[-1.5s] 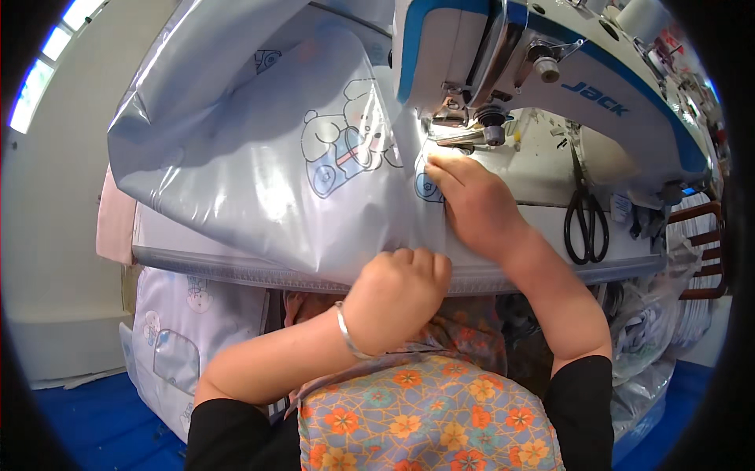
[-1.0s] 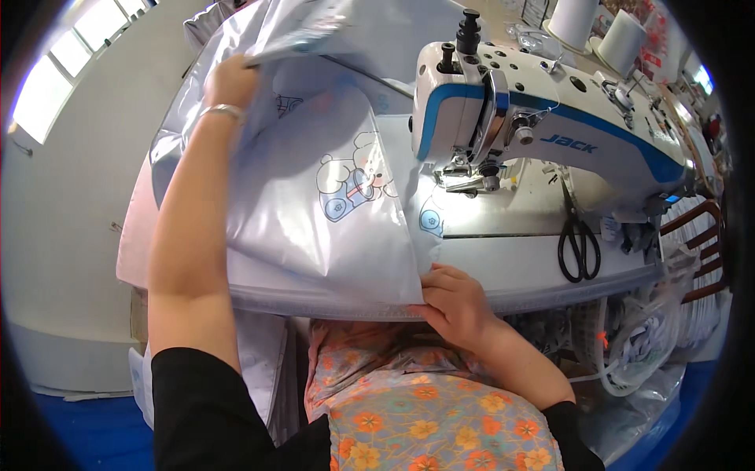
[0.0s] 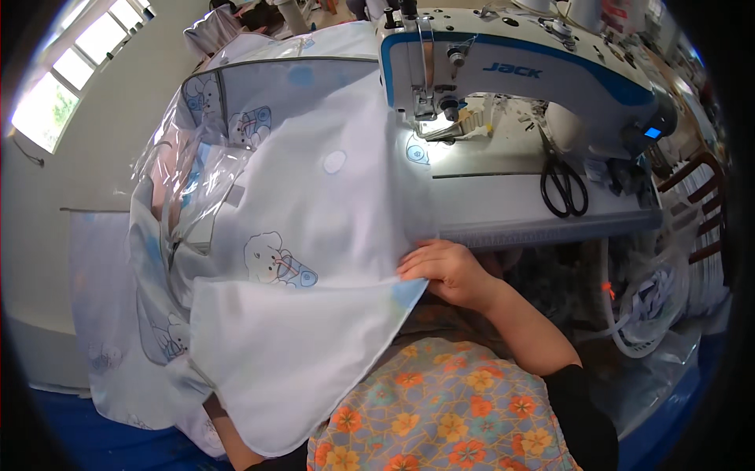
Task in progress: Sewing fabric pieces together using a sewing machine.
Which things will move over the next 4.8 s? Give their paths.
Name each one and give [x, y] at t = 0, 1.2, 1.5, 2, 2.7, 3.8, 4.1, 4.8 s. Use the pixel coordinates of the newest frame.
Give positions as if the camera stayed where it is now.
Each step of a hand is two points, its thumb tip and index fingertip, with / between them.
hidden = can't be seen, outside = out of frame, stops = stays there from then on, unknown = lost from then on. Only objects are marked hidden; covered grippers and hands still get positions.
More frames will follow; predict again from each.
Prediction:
large pale printed fabric cover: [277, 224] [285, 185] [282, 193] [301, 180] [258, 130] stops
gray-trimmed puppy print panel: hidden hidden hidden hidden hidden [327, 250] [319, 249] [318, 237]
left hand: [193, 354]/[200, 347] [373, 144]/[379, 131] [412, 180]/[409, 150] [397, 156]/[398, 133] [368, 164]/[385, 148] [211, 239]/[194, 211] [397, 186]/[406, 156] [437, 175]/[432, 161]
right hand: [419, 284]/[405, 279] [404, 325]/[381, 317] [412, 324]/[395, 319] [470, 309]/[463, 300] [511, 341]/[514, 344] [404, 254]/[399, 222] [436, 242]/[418, 226] [458, 237]/[435, 222]

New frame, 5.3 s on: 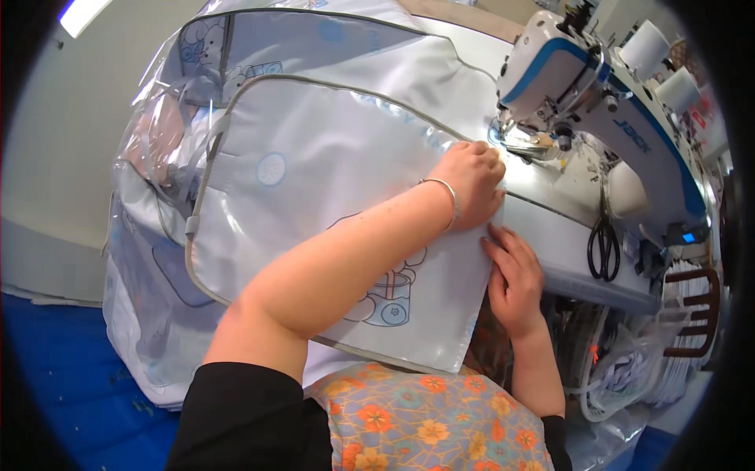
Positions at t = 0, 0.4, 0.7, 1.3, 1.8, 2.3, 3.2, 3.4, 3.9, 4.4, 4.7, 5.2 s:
large pale printed fabric cover: [319, 57] [319, 57] [359, 57] [368, 57] [368, 54] [368, 52] [364, 44] stops
gray-trimmed puppy print panel: [342, 212] [343, 214] [342, 214] [344, 211] [342, 207] [345, 207] [334, 194] [340, 198] [351, 181] stops
gray webbing strap: hidden hidden hidden hidden hidden hidden hidden [631, 335] [576, 302] [425, 260] [430, 260] [572, 269]
gray webbing strap: hidden hidden hidden hidden hidden hidden hidden hidden hidden hidden [624, 342] [538, 268]
left hand: [497, 193]/[495, 173] [493, 192]/[493, 165] [492, 194]/[498, 164] [491, 188]/[493, 165] [489, 188]/[488, 163] [490, 182]/[492, 160] [452, 159]/[470, 139] [456, 164]/[480, 147] [466, 261]/[491, 257] [404, 205]/[415, 213] [415, 198]/[426, 203] [497, 247]/[486, 240]
right hand: [502, 265]/[489, 244] [514, 182]/[508, 168] [506, 177]/[502, 167] [505, 172]/[499, 159] [503, 170]/[498, 159] [505, 171]/[501, 163] [615, 331]/[616, 332] [632, 332]/[631, 330] [573, 302]/[583, 293] [605, 321]/[608, 317] [626, 343]/[630, 338] [542, 276]/[543, 248]

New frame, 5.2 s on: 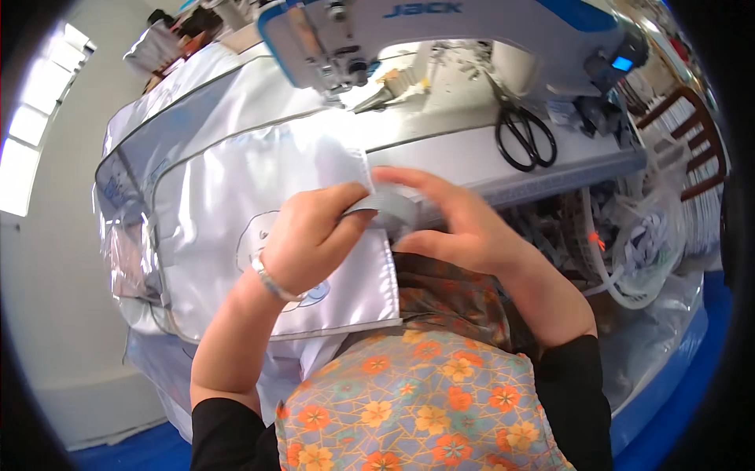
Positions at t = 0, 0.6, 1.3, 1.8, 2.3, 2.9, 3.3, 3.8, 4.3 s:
large pale printed fabric cover: [189, 124] [189, 124] [189, 124] [186, 126] [187, 130] [184, 130] [179, 125] [179, 225] [179, 300]
gray-trimmed puppy print panel: [265, 224] [275, 235] [275, 233] [281, 234] [271, 226] [265, 222] [262, 210] [258, 184] [255, 174]
gray webbing strap: [377, 206] [252, 164] [256, 157] [250, 138] [254, 131] [259, 127] [267, 97] stops
gray webbing strap: [398, 212] [268, 121] stops
left hand: [358, 213]/[350, 211] [338, 153]/[346, 120] [348, 146]/[352, 129] [349, 143]/[350, 131] [336, 135]/[342, 123] [336, 139]/[339, 123] [329, 150]/[340, 138] [343, 148]/[348, 137] [242, 227]/[233, 209]
right hand: [419, 214]/[405, 186] [363, 121]/[369, 129] [365, 124]/[367, 120] [372, 130]/[366, 124] [390, 281]/[369, 272] [390, 316]/[367, 309] [390, 289]/[368, 280] [377, 241]/[361, 233] [391, 225]/[379, 217]

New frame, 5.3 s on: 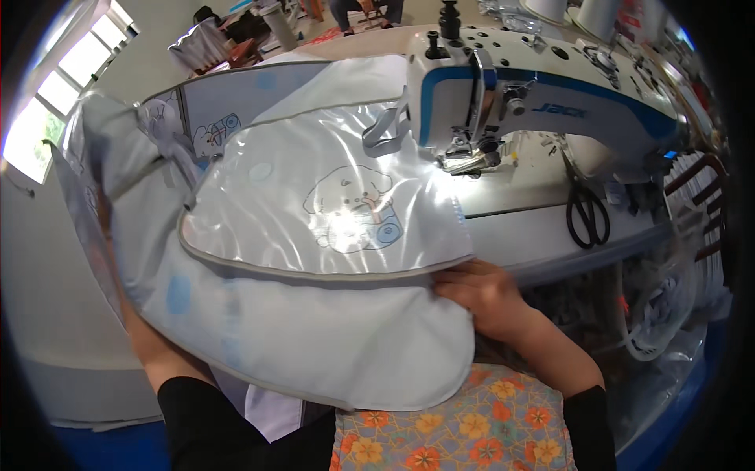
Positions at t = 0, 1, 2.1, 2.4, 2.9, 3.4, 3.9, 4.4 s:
large pale printed fabric cover: [236, 300] [249, 302] [231, 292] [234, 296] [245, 292] [278, 275] stops
gray-trimmed puppy print panel: [330, 194] [328, 188] [312, 169] [309, 169] [313, 170] [318, 168] [317, 168] [313, 173]
gray webbing strap: [389, 119] [389, 119] [367, 123] [385, 137] [415, 164] [448, 195] [457, 199] [465, 203]
left hand: [116, 251]/[116, 256] [433, 238]/[446, 210] [383, 149]/[387, 148] [417, 200]/[415, 201] [448, 216]/[458, 195] [442, 210]/[445, 201] [436, 222]/[446, 198] [432, 229]/[445, 202]
right hand: [452, 299]/[442, 288] [442, 295]/[436, 280] [485, 246]/[465, 244] [453, 196]/[444, 180] [462, 210]/[455, 205] [453, 192]/[457, 196] [489, 252]/[470, 245] [466, 206]/[453, 197]

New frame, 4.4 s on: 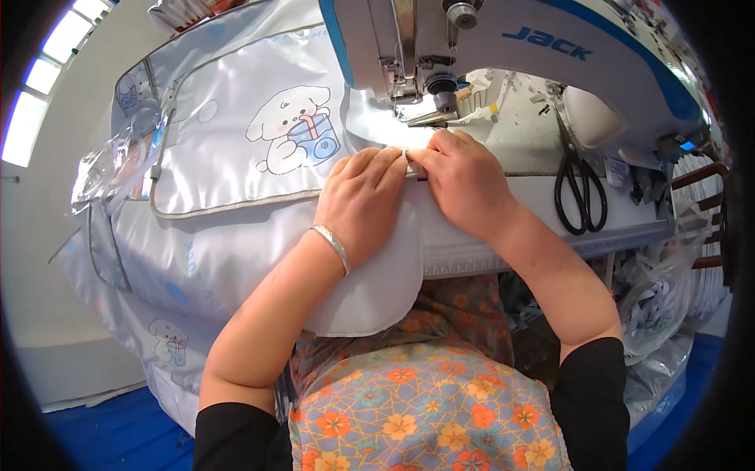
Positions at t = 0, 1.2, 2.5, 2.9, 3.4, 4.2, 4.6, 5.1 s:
large pale printed fabric cover: [218, 241] [217, 223] [223, 183] [233, 189] [241, 204] [220, 223] [220, 242] [225, 232]
gray-trimmed puppy print panel: [260, 130] [252, 112] [241, 81] [238, 87] [238, 86] [223, 87] [217, 92] [216, 97]
left hand: [386, 192]/[402, 160] [377, 168]/[388, 142] [263, 230]/[279, 202] [295, 248]/[306, 214] [388, 221]/[392, 200] [363, 197]/[375, 175] [381, 197]/[391, 155] [392, 174]/[385, 144]
right hand: [429, 166]/[413, 155] [417, 161]/[406, 145] [417, 184]/[395, 168] [410, 176]/[388, 152] [420, 170]/[400, 148] [392, 425]/[366, 402] [419, 321]/[402, 313] [446, 282]/[435, 277]

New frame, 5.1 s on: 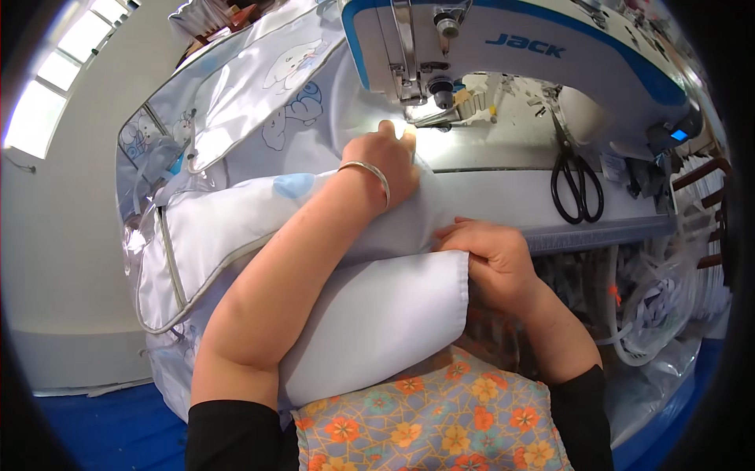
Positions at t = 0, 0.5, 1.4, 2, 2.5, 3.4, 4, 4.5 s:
large pale printed fabric cover: [248, 218] [268, 195] [314, 195] [289, 210] [283, 183] [292, 157] [277, 166] [291, 161]
gray-trimmed puppy print panel: [248, 94] [251, 72] [257, 59] [264, 46] hidden hidden hidden hidden
left hand: [405, 168]/[398, 143] [389, 170]/[401, 148] [335, 118]/[350, 100] [146, 184]/[143, 183] [120, 75]/[117, 77] [192, 1]/outside [390, 186]/[401, 156] [389, 173]/[396, 154]
right hand: [452, 260]/[442, 255] [473, 222]/[462, 220] [426, 207]/[407, 192] [428, 246]/[403, 231] [424, 211]/[395, 193] [414, 289]/[401, 281] [414, 307]/[399, 298] [437, 293]/[419, 283]

